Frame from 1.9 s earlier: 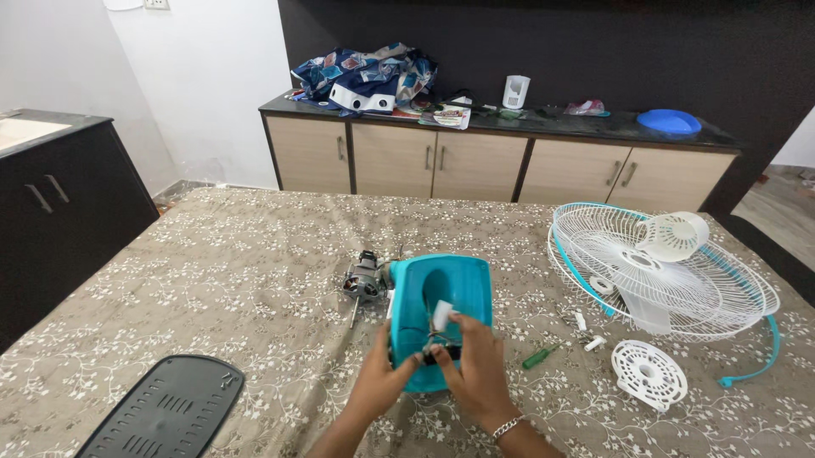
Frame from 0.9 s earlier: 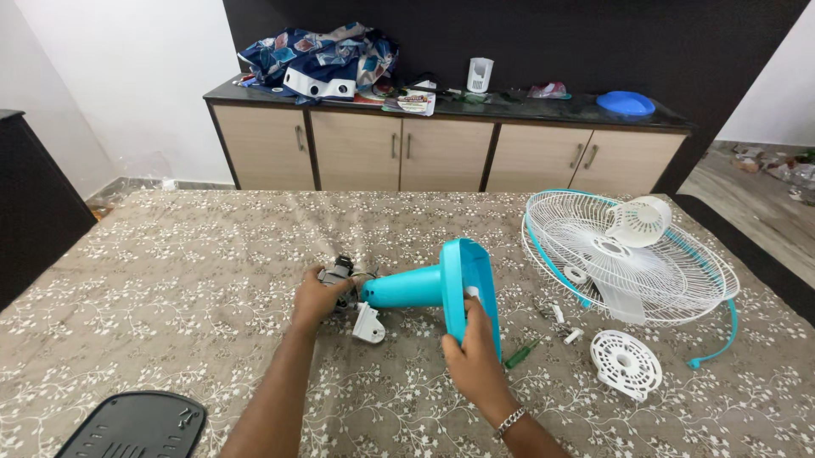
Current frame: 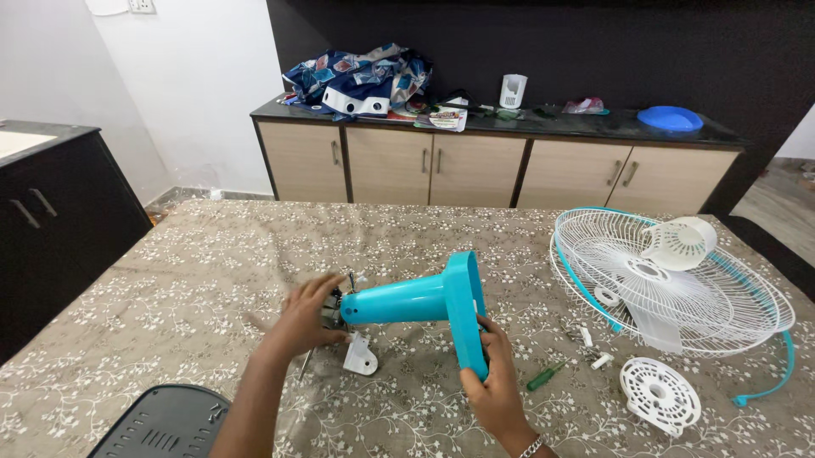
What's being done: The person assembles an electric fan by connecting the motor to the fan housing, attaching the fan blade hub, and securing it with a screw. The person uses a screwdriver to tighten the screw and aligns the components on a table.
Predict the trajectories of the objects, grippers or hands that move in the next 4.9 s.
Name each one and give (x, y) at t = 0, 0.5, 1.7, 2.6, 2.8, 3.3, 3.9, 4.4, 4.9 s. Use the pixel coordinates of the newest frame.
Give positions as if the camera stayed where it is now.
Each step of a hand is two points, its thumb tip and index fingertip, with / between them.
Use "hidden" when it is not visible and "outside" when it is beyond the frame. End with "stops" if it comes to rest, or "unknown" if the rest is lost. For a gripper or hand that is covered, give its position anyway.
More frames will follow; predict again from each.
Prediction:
teal fan base housing: (439, 303) (443, 300) (443, 300) (440, 300) (432, 297) (429, 282) (435, 285) (447, 289) (443, 288)
metal fan motor with white bracket: (331, 312) (339, 312) (328, 328) (332, 327) (330, 323) (324, 312) (328, 339) (350, 356) (344, 359)
left hand: (345, 342)/(343, 271) (365, 329)/(355, 290) (356, 293)/(353, 293) (342, 278)/(348, 275) (330, 281)/(335, 268) (341, 322)/(311, 298) (342, 347)/(311, 326) (365, 374)/(336, 334) (350, 362)/(341, 333)
right hand: (469, 368)/(468, 340) (477, 361)/(477, 339) (479, 367)/(476, 338) (469, 370)/(467, 343) (460, 364)/(458, 328) (467, 308)/(461, 274) (474, 282)/(458, 243) (427, 332)/(433, 303) (405, 393)/(432, 325)

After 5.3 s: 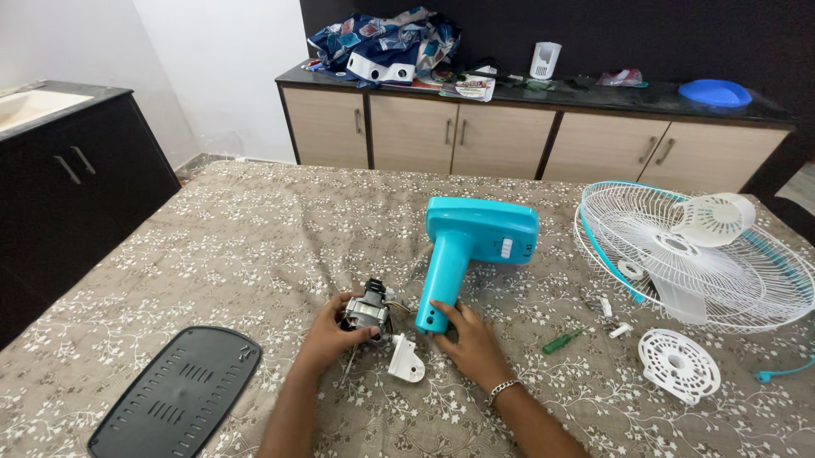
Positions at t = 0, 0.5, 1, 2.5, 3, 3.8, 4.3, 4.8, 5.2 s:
teal fan base housing: (463, 247) (471, 245) (459, 243) (462, 248) (459, 245) (466, 244) (466, 244) (452, 241) (412, 236)
metal fan motor with white bracket: (367, 313) (397, 323) (399, 321) (395, 324) (392, 323) (419, 342) (412, 337) (400, 342) (397, 341)
left hand: (374, 333)/(363, 296) (411, 347)/(385, 307) (414, 343)/(389, 308) (414, 352)/(396, 301) (409, 352)/(390, 299) (437, 378)/(393, 300) (417, 244)/(391, 205) (434, 238)/(427, 202) (393, 236)/(380, 208)
right hand: (433, 336)/(432, 301) (454, 323)/(465, 300) (462, 327)/(454, 320) (460, 313)/(498, 294) (448, 306)/(470, 300) (430, 363)/(457, 318) (396, 384)/(428, 321) (386, 382)/(404, 317) (409, 389)/(388, 336)

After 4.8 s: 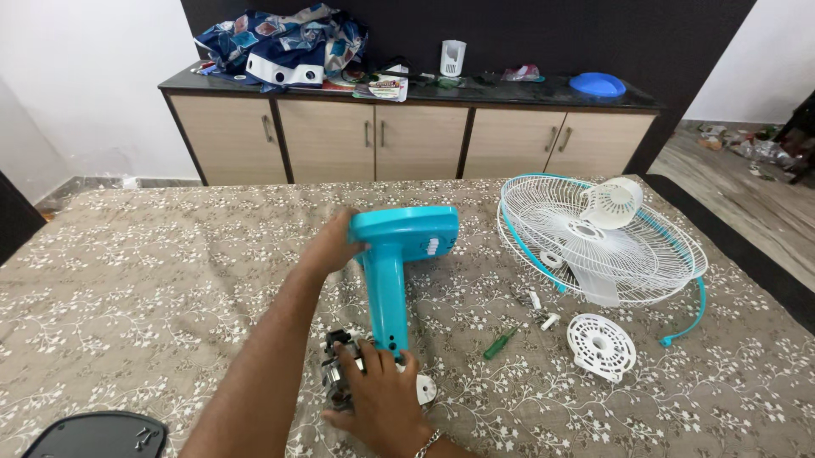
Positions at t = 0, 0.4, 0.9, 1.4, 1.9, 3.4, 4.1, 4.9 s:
teal fan base housing: (388, 252) (341, 254) (280, 281) (272, 293) (264, 319) stops
metal fan motor with white bracket: (340, 373) (337, 371) (349, 366) (344, 372) (347, 373) (379, 369) (387, 361) (376, 328)
white plastic knob pin: (550, 322) (550, 322) (550, 322) (550, 322) (550, 322) (558, 325) (523, 312) (393, 360)
left hand: (369, 250)/(358, 212) (322, 255)/(305, 225) (263, 275)/(238, 249) (271, 297)/(225, 256) (308, 340)/(293, 332) (374, 373)/(350, 352) (389, 360)/(378, 360) (363, 328)/(361, 320)
right hand: (328, 420)/(342, 345) (356, 422)/(327, 367) (376, 417)/(342, 372) (345, 434)/(333, 361) (337, 417)/(370, 343) (563, 328)/(550, 310) (518, 322)/(522, 316) (402, 370)/(398, 362)

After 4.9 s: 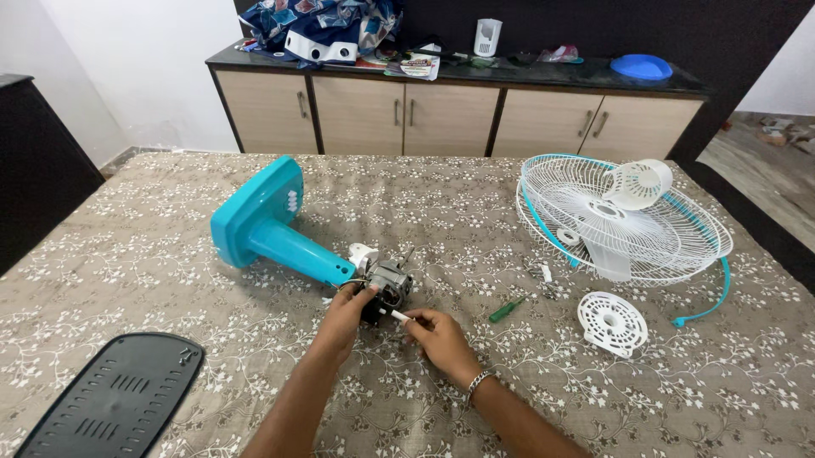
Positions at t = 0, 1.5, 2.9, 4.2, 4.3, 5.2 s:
left hand: (373, 286)/(372, 281) (377, 321)/(368, 296) (379, 321)/(369, 295) (378, 322)/(368, 295) (378, 322)/(368, 295) (371, 315)/(365, 297)
right hand: (409, 325)/(405, 319) (403, 319)/(401, 313) (409, 311)/(407, 313) (409, 316)/(408, 300) (407, 311)/(403, 313) (391, 325)/(395, 314)

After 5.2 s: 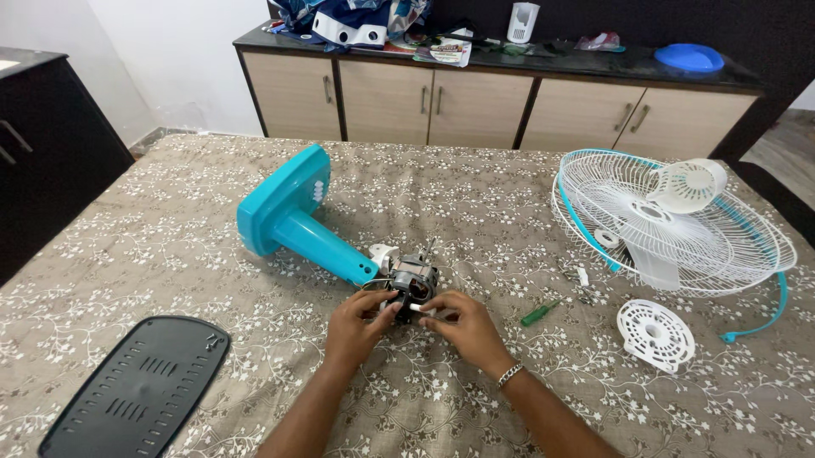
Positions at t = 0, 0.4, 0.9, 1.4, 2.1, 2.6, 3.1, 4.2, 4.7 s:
left hand: (399, 310)/(393, 291) (395, 292)/(387, 292) (399, 292)/(389, 280) (402, 304)/(394, 289) (402, 303)/(395, 289) (402, 304)/(396, 290) (403, 302)/(395, 289) (328, 251)/(306, 250) (352, 248)/(329, 241)
right hand: (419, 322)/(423, 310) (423, 318)/(426, 316) (413, 323)/(421, 309) (429, 303)/(427, 314) (419, 319)/(425, 302) (422, 318)/(424, 311) (423, 318)/(427, 310) (407, 287)/(404, 250) (438, 307)/(388, 258)

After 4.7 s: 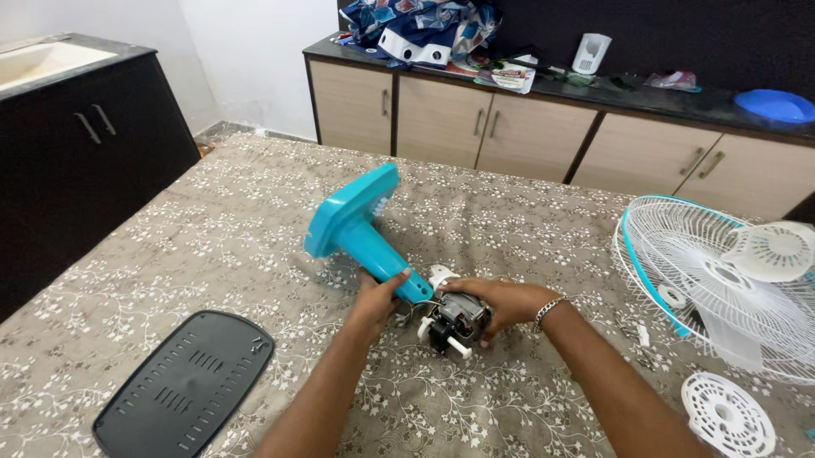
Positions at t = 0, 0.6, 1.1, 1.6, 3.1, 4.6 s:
teal fan base housing: (359, 230) (419, 223) (553, 251) (562, 259) (539, 255) (549, 262)
metal fan motor with white bracket: (461, 317) (472, 335) (470, 355) (462, 354) (456, 346) (464, 356)
white plastic knob pin: (460, 347) (453, 372) (429, 362) (418, 352) hidden hidden
left hand: (404, 272)/(380, 261) (431, 263)/(412, 253) (491, 302)/(494, 266) (442, 311)/(437, 293) (446, 310)/(443, 284) (453, 398)/(466, 327)
right hand: (488, 349)/(441, 289) (481, 366)/(468, 308) (459, 393)/(489, 330) (447, 385)/(482, 336) (515, 270)/(548, 257) (649, 408)/(694, 369)

